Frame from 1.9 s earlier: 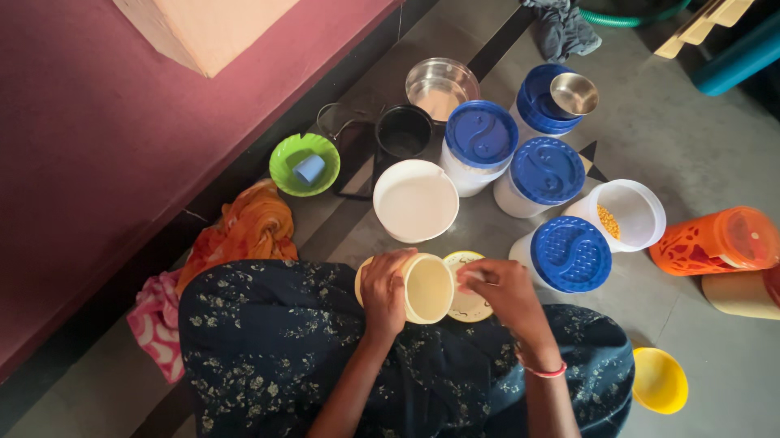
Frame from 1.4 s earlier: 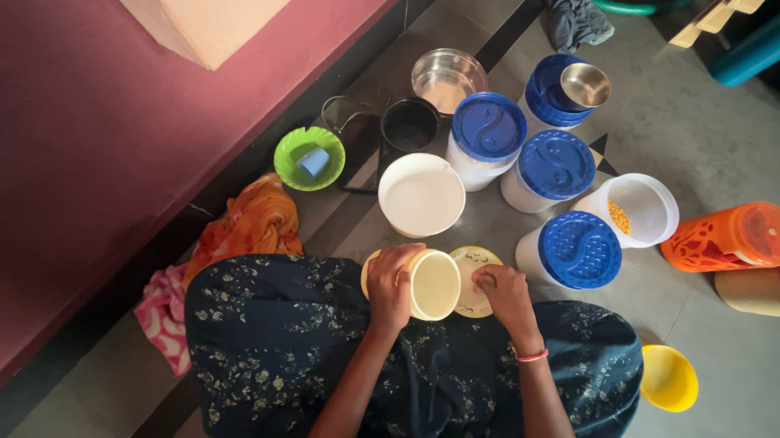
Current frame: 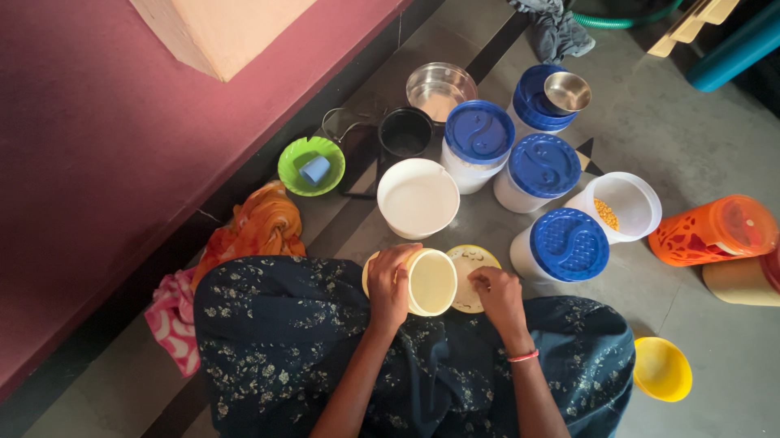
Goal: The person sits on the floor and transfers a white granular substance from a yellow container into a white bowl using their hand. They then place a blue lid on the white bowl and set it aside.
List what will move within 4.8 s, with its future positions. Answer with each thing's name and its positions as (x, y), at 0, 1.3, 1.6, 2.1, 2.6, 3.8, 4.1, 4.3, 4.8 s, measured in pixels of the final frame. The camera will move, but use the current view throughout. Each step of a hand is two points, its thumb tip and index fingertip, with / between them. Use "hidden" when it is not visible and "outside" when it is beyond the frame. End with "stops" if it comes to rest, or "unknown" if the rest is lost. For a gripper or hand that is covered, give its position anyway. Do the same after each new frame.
left hand: (404, 265)/(416, 247) (402, 263)/(414, 245) (401, 262)/(415, 245) (401, 262)/(415, 245) (401, 261)/(415, 244) (424, 275)/(440, 255) (423, 276)/(439, 255) (417, 271)/(432, 250) (404, 262)/(415, 246)
right hand: (474, 282)/(472, 275) (489, 282)/(479, 273) (479, 286)/(467, 275) (486, 284)/(472, 275) (504, 274)/(492, 264) (410, 298)/(407, 278) (413, 292)/(411, 271) (415, 290)/(414, 277) (467, 276)/(465, 271)

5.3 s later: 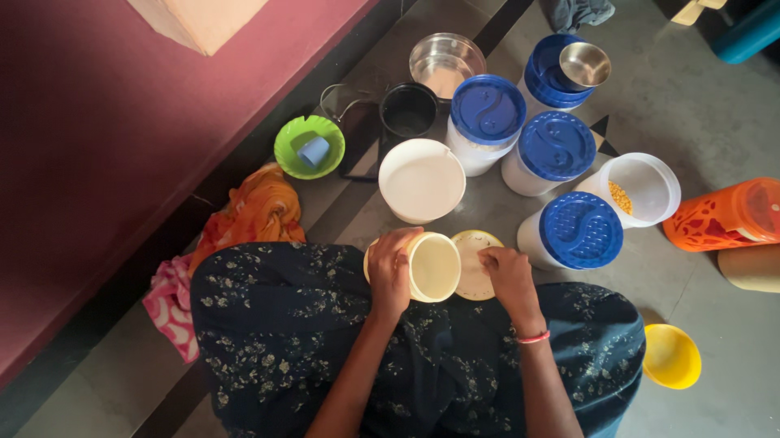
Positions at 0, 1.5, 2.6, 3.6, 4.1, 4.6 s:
left hand: (405, 249)/(418, 231) (426, 266)/(441, 242) (408, 254)/(420, 230) (424, 263)/(439, 237) (428, 262)/(441, 237) (417, 258)/(430, 233)
right hand: (483, 258)/(482, 254) (409, 284)/(409, 262) (482, 261)/(482, 257) (414, 273)/(410, 256) (408, 279)/(408, 258) (420, 272)/(419, 263)

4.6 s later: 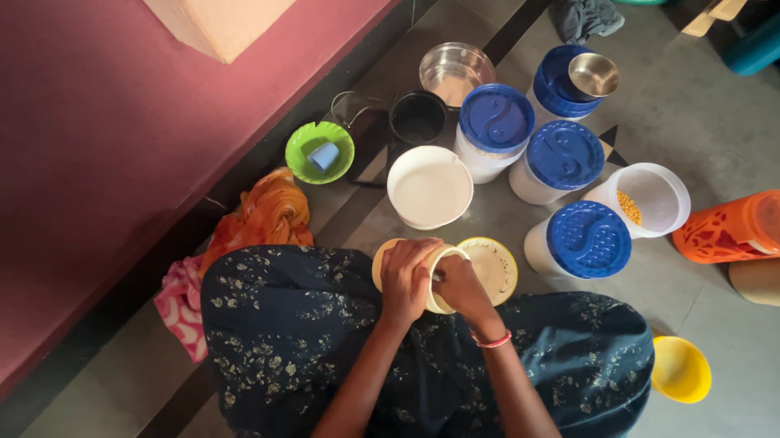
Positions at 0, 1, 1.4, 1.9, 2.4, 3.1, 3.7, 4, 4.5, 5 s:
left hand: (425, 266)/(438, 242) (411, 255)/(422, 233) (412, 255)/(424, 234) (423, 257)/(434, 240) (431, 270)/(444, 245) (431, 269)/(445, 245) (414, 258)/(425, 236) (414, 259)/(425, 236) (413, 261)/(426, 239) (408, 256)/(421, 237)
right hand: (427, 280)/(426, 271) (489, 270)/(486, 268) (492, 268)/(487, 262) (481, 269)/(480, 258) (422, 279)/(419, 261) (424, 277)/(423, 259) (487, 260)/(483, 255) (486, 266)/(485, 264) (497, 273)/(482, 256) (497, 285)/(480, 282)

